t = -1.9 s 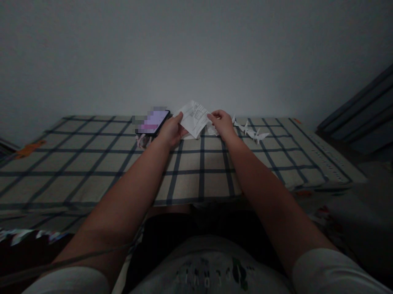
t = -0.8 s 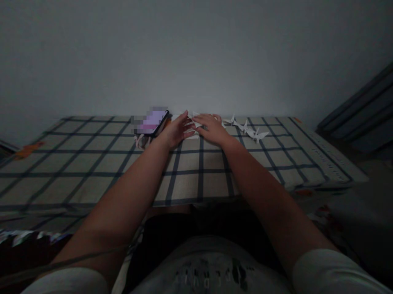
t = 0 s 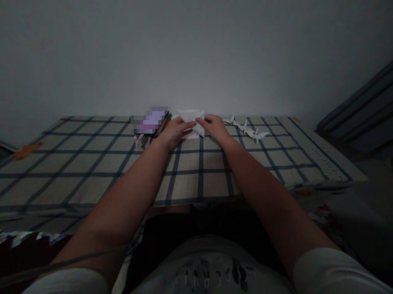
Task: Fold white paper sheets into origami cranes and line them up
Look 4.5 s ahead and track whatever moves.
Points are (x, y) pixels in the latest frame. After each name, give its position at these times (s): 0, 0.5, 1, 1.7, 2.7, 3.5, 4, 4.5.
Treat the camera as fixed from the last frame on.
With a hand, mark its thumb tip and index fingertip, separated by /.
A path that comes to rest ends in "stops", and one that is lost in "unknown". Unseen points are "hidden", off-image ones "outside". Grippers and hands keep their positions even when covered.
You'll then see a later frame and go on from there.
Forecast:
left hand: (197, 124)/(195, 119) (193, 120)/(192, 118) (195, 122)/(193, 121) (195, 122)/(193, 121) (193, 119)/(190, 122) (190, 117)/(187, 119) (188, 116)/(185, 118) (186, 114)/(183, 117)
right hand: (195, 119)/(203, 127) (194, 122)/(196, 122) (196, 116)/(203, 127) (197, 116)/(200, 125) (204, 110)/(206, 121) (203, 110)/(204, 121) stops

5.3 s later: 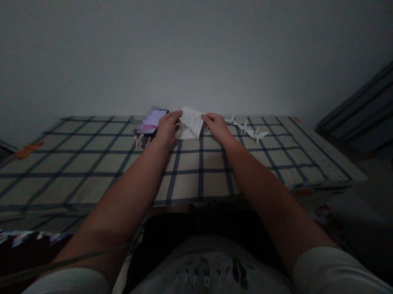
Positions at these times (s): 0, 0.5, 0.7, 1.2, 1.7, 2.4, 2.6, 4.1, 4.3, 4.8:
white printed paper sheet: (193, 120) (192, 120) (190, 120) (191, 120) (191, 120) (195, 119) (196, 117) (197, 117) (198, 116) (200, 114)
left hand: (183, 112)/(181, 115) (179, 110)/(178, 114) (177, 110)/(176, 113) (176, 109)/(174, 113) (175, 104)/(176, 112) (187, 112)/(185, 120) (195, 119)/(190, 127) stops

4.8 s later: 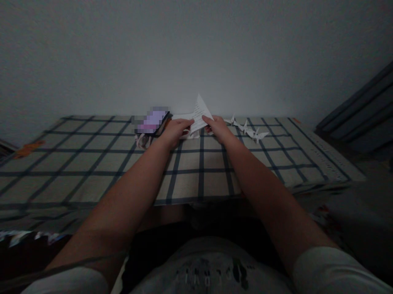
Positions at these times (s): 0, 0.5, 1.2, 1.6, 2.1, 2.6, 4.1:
white printed paper sheet: (200, 114) (201, 114) (204, 111) (206, 110) (208, 109) (209, 108) (197, 126)
left hand: (195, 120)/(193, 125) (194, 119)/(192, 125) (194, 120)/(192, 125) (195, 120)/(193, 127) (194, 120)/(192, 125) (191, 116)/(187, 125) (200, 125)/(201, 124)
right hand: (202, 116)/(203, 123) (203, 115)/(204, 122) (206, 112)/(207, 121) (207, 112)/(209, 120) (210, 110)/(211, 118) (211, 106)/(212, 116) (197, 117)/(201, 124)

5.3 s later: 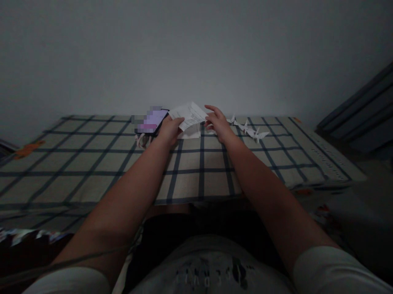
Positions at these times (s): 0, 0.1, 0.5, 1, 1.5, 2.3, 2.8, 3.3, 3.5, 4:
white printed paper sheet: (189, 115) (189, 115) (190, 119) (195, 120) (199, 116) (197, 114) (197, 113) (196, 112) (195, 113) (196, 116)
left hand: (185, 119)/(184, 110) (185, 120)/(184, 110) (186, 119)/(185, 118) (190, 118)/(191, 117) (193, 119)/(194, 118) (187, 108)/(194, 113) (196, 120)/(194, 110) (196, 121)/(188, 107) (194, 120)/(189, 111) (195, 122)/(193, 118)
right hand: (206, 118)/(204, 108) (207, 120)/(201, 110) (204, 119)/(202, 116) (208, 120)/(206, 120) (210, 113)/(209, 117) (208, 113)/(210, 113) (209, 112)/(211, 113) (208, 112)/(210, 112) (207, 113)/(209, 112) (203, 113)/(205, 116)

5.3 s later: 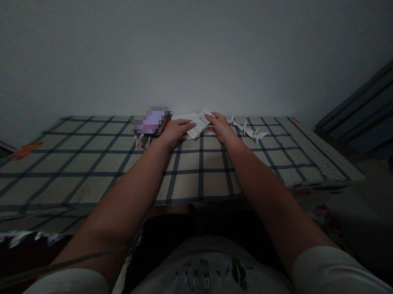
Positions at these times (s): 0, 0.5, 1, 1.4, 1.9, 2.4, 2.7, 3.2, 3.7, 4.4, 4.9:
white printed paper sheet: (200, 123) (200, 124) (200, 125) (198, 128) (198, 129) (198, 129) (198, 129) (196, 133) (194, 134) (192, 131) (193, 131)
left hand: (197, 125)/(197, 124) (198, 125)/(197, 126) (199, 128)/(197, 128) (199, 129)/(198, 131) (199, 129)/(196, 131) (200, 130)/(196, 131) (199, 131)/(197, 131) (199, 128)/(197, 131) (196, 123)/(194, 124) (193, 119)/(191, 121) (192, 118)/(189, 120)
right hand: (204, 115)/(204, 116) (204, 114)/(204, 115) (203, 115)/(205, 114) (200, 119)/(200, 119) (199, 120)/(200, 118) (200, 120)/(200, 119) (200, 119)/(200, 119) (198, 121)/(198, 122) (198, 121)/(199, 123) (199, 115)/(200, 123) (198, 121)/(201, 124)

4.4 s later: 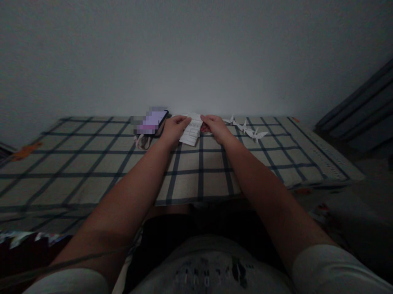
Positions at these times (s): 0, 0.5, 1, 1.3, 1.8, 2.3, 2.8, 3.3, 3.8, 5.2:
white printed paper sheet: (192, 131) (193, 131) (194, 127) (197, 123) (197, 118) (193, 120) (190, 120) (188, 121) (181, 116) (192, 121)
left hand: (193, 119)/(191, 121) (191, 118)/(189, 120) (190, 117)/(190, 119) (196, 125)/(194, 127) (195, 125)/(192, 128) (194, 124)/(191, 128) (195, 124)/(194, 123) (193, 123)/(192, 120) (185, 118)/(184, 115) (190, 114)/(194, 120)
right hand: (198, 115)/(200, 123) (197, 121)/(201, 124) (198, 121)/(202, 124) (203, 117)/(206, 119) (202, 116)/(201, 119) (198, 121)/(199, 124) (196, 125)/(198, 127) (196, 127)/(197, 123) (197, 127)/(198, 124) (198, 121)/(200, 126)

